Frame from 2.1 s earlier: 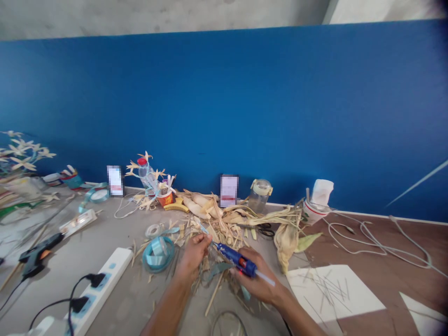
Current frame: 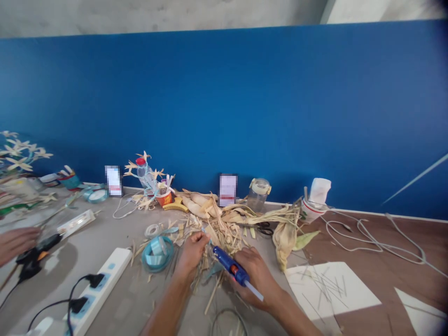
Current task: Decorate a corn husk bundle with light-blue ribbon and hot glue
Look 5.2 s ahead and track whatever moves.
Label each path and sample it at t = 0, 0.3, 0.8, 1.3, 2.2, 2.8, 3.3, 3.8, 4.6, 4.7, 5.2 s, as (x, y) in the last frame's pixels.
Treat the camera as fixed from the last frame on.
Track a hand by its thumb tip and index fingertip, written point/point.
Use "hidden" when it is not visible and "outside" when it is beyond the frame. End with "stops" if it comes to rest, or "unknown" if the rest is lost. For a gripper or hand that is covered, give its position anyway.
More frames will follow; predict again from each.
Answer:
blue hot glue gun: (231, 266) (230, 266) (235, 262) (249, 243) (250, 238) (249, 240) (255, 244) stops
light-blue ribbon strip: (216, 268) (216, 268) (219, 266) (231, 267) (232, 266) (232, 266) (231, 266) (215, 267) stops
left hand: (211, 234)/(206, 244) (211, 234)/(206, 245) (210, 233)/(206, 243) (211, 233)/(212, 239) (218, 238)/(218, 242) (217, 237)/(218, 243) (218, 237)/(218, 242) (220, 238)/(219, 247) (219, 236)/(215, 244) (219, 237)/(214, 245) (216, 237)/(214, 243)
right hand: (234, 274)/(236, 274) (234, 275)/(235, 273) (236, 271)/(240, 271) (249, 247)/(252, 248) (256, 250)/(257, 242) (254, 253)/(255, 245) (229, 246)/(225, 245) (216, 249)/(218, 254) (221, 250)/(222, 254) stops

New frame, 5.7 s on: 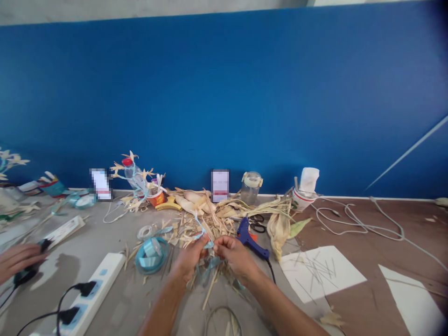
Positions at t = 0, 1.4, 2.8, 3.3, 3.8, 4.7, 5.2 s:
light-blue ribbon strip: (213, 260) (211, 262) (210, 260) (211, 260) (211, 261) (226, 261) (226, 261)
right hand: (214, 247)/(215, 249) (210, 249)/(214, 252) (216, 240)/(215, 249) (213, 242)/(217, 251) (221, 234)/(216, 243) (243, 217)/(240, 222) (233, 230)/(230, 233)

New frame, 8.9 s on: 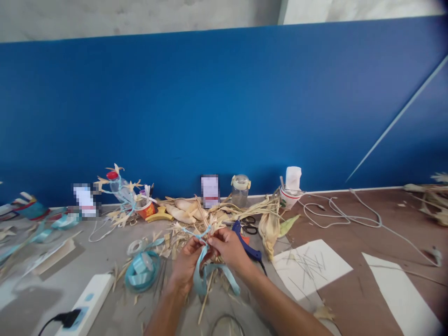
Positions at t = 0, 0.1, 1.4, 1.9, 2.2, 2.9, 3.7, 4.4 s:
small corn husk flower: (215, 226) (215, 225) (216, 225) (218, 227) (217, 228) (215, 234) stops

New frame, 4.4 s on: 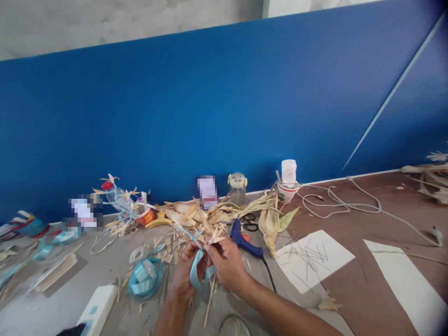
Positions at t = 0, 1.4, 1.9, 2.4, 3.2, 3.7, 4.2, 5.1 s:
ribbon-wrapped corn husk sprig: (195, 239) (184, 239) (184, 239) (180, 239) (191, 244) (189, 245) (186, 244) (190, 240)
light-blue ribbon strip: (195, 275) (199, 261) (205, 256) (223, 246) (212, 243) (207, 246) (211, 249) (231, 234)
small corn husk flower: (213, 238) hidden hidden hidden (226, 264) (223, 266) (219, 262) (214, 235)
left hand: (205, 251)/(202, 247) (197, 244)/(195, 243) (195, 243)/(194, 242) (187, 241)/(184, 241) (200, 258)/(200, 256) (198, 255)/(197, 253) (196, 251)/(194, 249) (203, 248)/(203, 247)
right hand: (206, 245)/(206, 250) (202, 258)/(205, 257) (207, 261)/(211, 263) (245, 256)/(242, 255) (242, 208)/(243, 196) (211, 251)/(203, 242) (206, 254)/(205, 248) (207, 243)/(208, 256)

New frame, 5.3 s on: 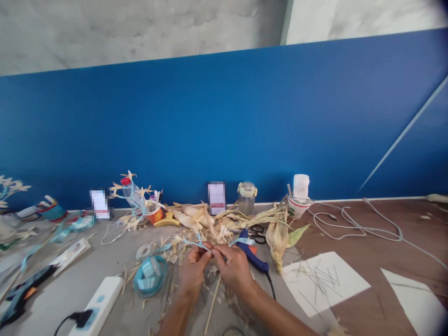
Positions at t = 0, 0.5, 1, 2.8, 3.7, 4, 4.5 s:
ribbon-wrapped corn husk sprig: (199, 245) (201, 245) (200, 245) (200, 245) (203, 244) (211, 239) (206, 242)
small corn husk flower: (221, 235) (218, 237) (216, 236) (211, 235) (217, 237) (225, 236) (226, 236)
right hand: (215, 250)/(208, 254) (217, 252)/(209, 252) (216, 254)/(214, 261) (213, 255)/(209, 263) (212, 255)/(216, 262) (217, 249)/(217, 254) (212, 251)/(214, 258)

